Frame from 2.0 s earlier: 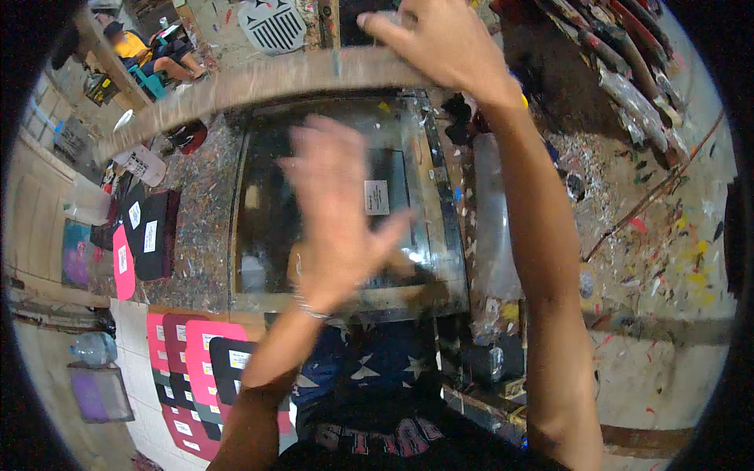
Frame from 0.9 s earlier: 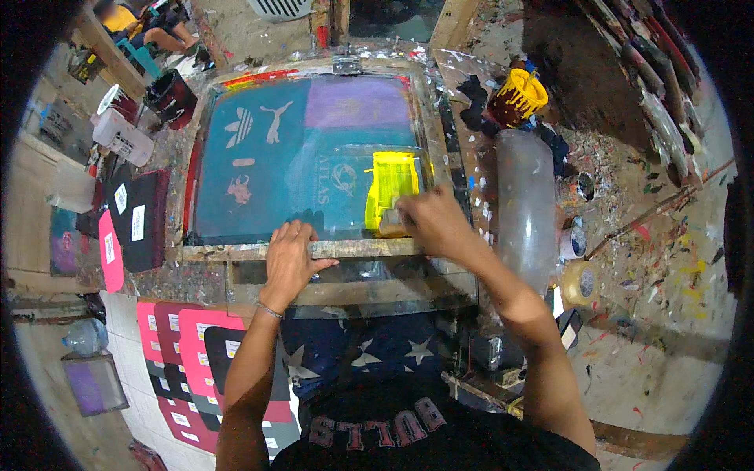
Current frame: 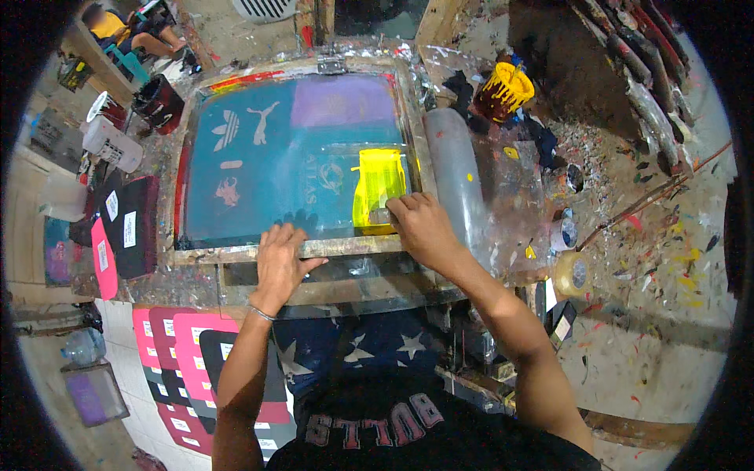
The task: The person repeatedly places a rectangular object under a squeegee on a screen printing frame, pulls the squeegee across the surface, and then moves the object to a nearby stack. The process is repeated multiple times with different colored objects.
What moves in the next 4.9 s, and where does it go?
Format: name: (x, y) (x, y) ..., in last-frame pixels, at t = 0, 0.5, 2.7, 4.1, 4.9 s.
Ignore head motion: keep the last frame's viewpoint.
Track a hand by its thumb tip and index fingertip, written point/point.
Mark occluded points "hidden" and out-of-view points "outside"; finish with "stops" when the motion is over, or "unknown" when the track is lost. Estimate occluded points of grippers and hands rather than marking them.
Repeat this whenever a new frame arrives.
wooden screen printing frame with teal mesh: (299, 162) (284, 132) hidden (317, 37) (310, 47)
small squeegee: (384, 215) (418, 121) hidden hidden hidden
grey fabric piece with white label: (397, 207) (397, 207) (170, 411) stops
black fabric piece with white label: (131, 228) (131, 228) (131, 228) (378, 181) (375, 181)
left hand: (321, 262)/(303, 241) (327, 225)/(258, 204) (194, 410)/(196, 410) (348, 235)/(341, 199) (345, 230)/(339, 196)
right hand: (397, 219)/(394, 209) (382, 137)/(437, 122) unknown

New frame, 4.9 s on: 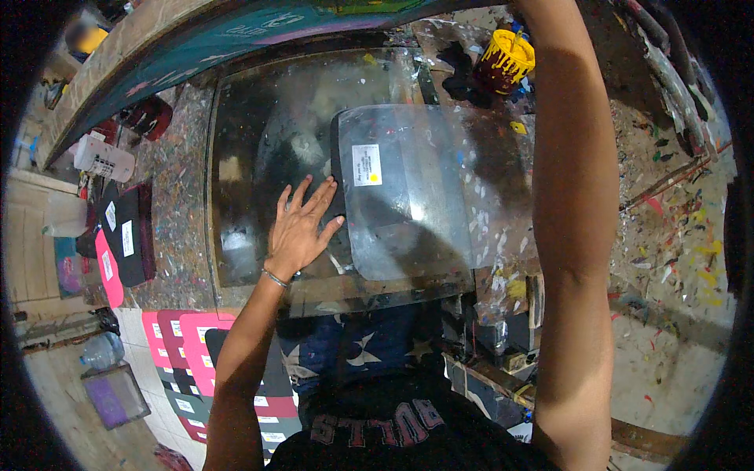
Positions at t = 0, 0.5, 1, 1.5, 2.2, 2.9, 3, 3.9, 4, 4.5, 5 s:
wooden screen printing frame with teal mesh: (259, 29) (265, 29) (262, 33) (241, 34) (247, 54) (284, 150) (291, 147) (285, 149) (284, 149) (286, 152) (290, 147)
small squeegee: hidden hidden hidden hidden hidden (373, 197) (381, 180) (372, 132) (375, 139) (376, 158) (388, 158)
clear plastic sheet: (424, 191) (424, 191) (424, 191) (422, 187) (493, 162) stops
black fabric piece with white label: (368, 167) (369, 167) (369, 167) (363, 183) stops
left hand: (343, 219)/(336, 183) (343, 221)/(334, 184) (340, 219)/(334, 184) (410, 214)/(389, 179) (395, 181)/(330, 75) (319, 254)/(301, 232) (322, 253)/(302, 231) stops
right hand: outside outside outside outside outside (386, 213)/(385, 187) (390, 190)/(388, 173) (385, 134)/(380, 119) (387, 143)/(382, 128) (394, 165)/(385, 149) (398, 165)/(395, 155)

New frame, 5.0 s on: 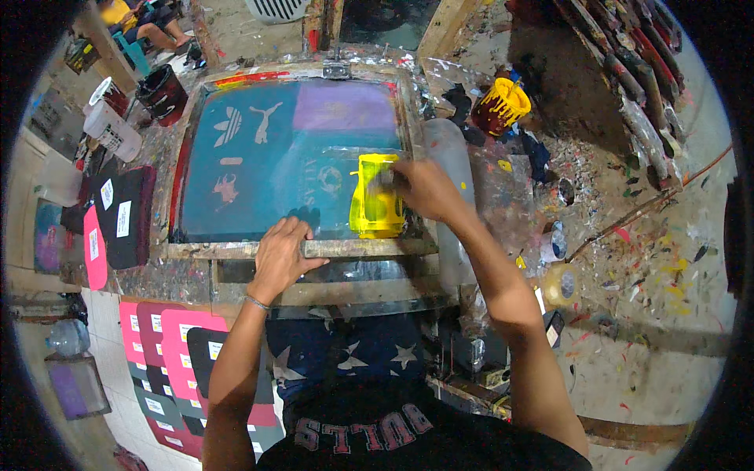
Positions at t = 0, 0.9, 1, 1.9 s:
wooden screen printing frame with teal mesh: (299, 161) (292, 148) (294, 127) (302, 58)
small squeegee: (386, 181) (393, 195) (420, 132) hidden
left hand: (321, 262)/(304, 240) (315, 238)/(294, 201) (323, 212)/(290, 172) (454, 261)/(454, 246)
right hand: (395, 189)/(393, 180) (379, 210)/(410, 187) (390, 143)/(431, 126) (417, 1)/(464, 31)

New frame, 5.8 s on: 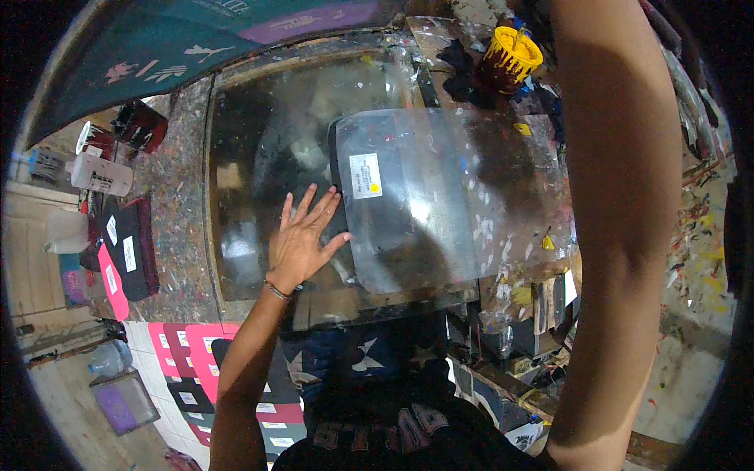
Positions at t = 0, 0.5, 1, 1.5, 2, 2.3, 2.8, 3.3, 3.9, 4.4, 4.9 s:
wooden screen printing frame with teal mesh: hidden hidden hidden (249, 138) (279, 163) (281, 166) (277, 162) (275, 163) (277, 166) (226, 153) (209, 101)
small squeegee: hidden hidden hidden (377, 123) (371, 203) (376, 188) (371, 148) (372, 145) (373, 214) (381, 107) hidden
clear plastic sheet: (430, 198) (430, 198) (454, 185) (448, 164) stops

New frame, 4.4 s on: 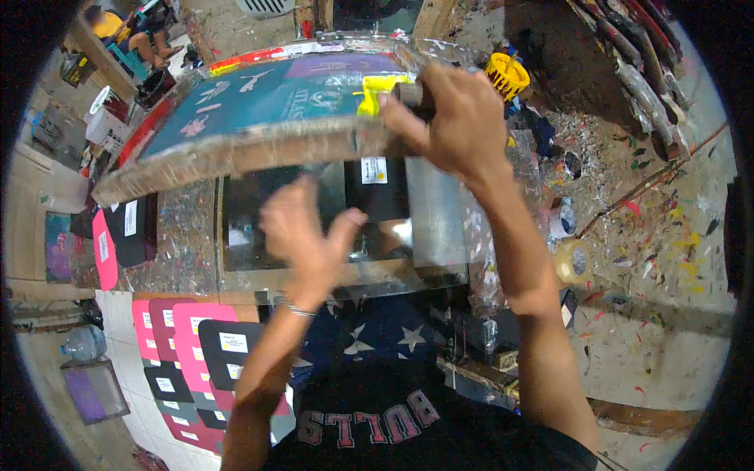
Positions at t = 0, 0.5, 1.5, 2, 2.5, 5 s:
wooden screen printing frame with teal mesh: (280, 108) (284, 61) hidden hidden (301, 15) (301, 18)
clear plastic sheet: (448, 214) (448, 214) (448, 214) (448, 214) (448, 214) (485, 168)
black fabric piece with white label: (376, 179) (373, 167) (310, 267) (157, 370) stops
left hand: (359, 213)/(308, 178) (408, 235)/(395, 202) (282, 246)/(268, 222) (183, 376)/(182, 378) (180, 341)/(186, 342) (458, 214)/(459, 191)
right hand: (384, 102)/(430, 96) outside/(438, 16) unknown

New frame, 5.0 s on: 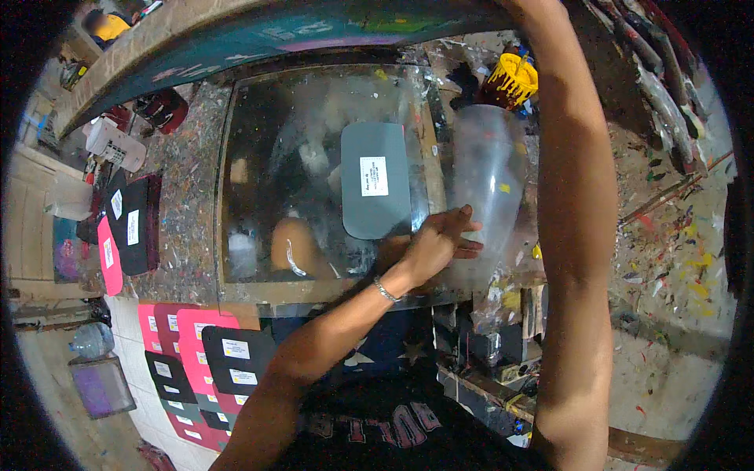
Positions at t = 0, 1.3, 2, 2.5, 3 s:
wooden screen printing frame with teal mesh: (277, 29) (292, 161) (292, 162) (288, 160) (253, 88)
small squeegee: hidden (380, 205) (369, 156) (375, 217) hidden
clear plastic sheet: (487, 183) (475, 179) (475, 179) (475, 179) (449, 183)
left hand: (458, 230)/(461, 204) (318, 261)/(297, 241) (319, 264)/(297, 244) (317, 259)/(296, 238) (470, 268)/(458, 236)
right hand: outside (393, 207)/(390, 197) (388, 164)/(381, 154) (386, 225)/(389, 209) (368, 14)/(433, 29)

